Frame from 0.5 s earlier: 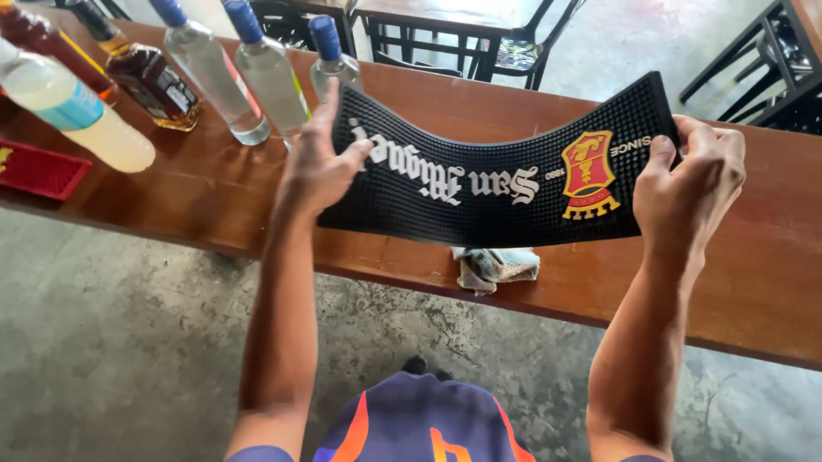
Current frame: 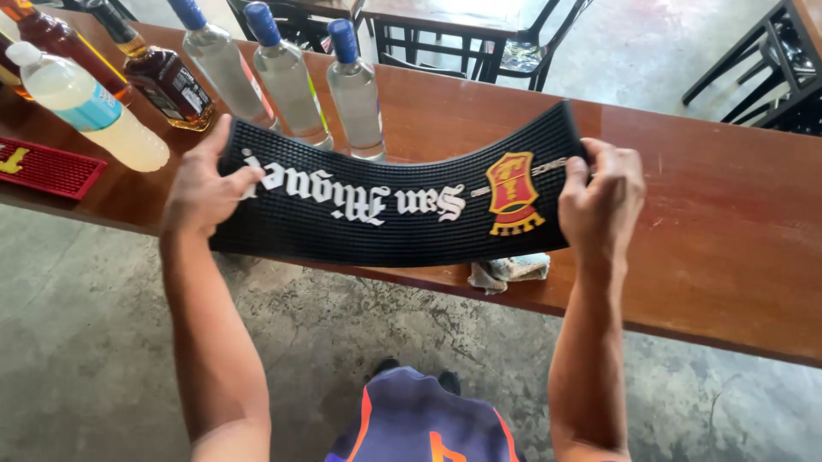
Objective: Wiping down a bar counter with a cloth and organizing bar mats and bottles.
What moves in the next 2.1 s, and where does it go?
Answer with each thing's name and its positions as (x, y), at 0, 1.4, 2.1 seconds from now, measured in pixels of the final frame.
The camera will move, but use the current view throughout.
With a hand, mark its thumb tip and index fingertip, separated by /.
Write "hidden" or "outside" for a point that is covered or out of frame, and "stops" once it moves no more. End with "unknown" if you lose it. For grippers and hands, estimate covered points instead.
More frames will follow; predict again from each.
black San Miguel bar mat: (396, 209) (294, 216) (294, 216)
crumpled white-grey cloth: (506, 271) (449, 248) (323, 197)
plastic bottle of cloudy liquid with teal label: (95, 110) (95, 110) (89, 134)
left hand: (257, 171)/(227, 117) (129, 149)/(45, 138) (122, 149)/(48, 124)
right hand: (579, 157)/(586, 144) (447, 244)/(479, 229) (359, 187)/(362, 180)

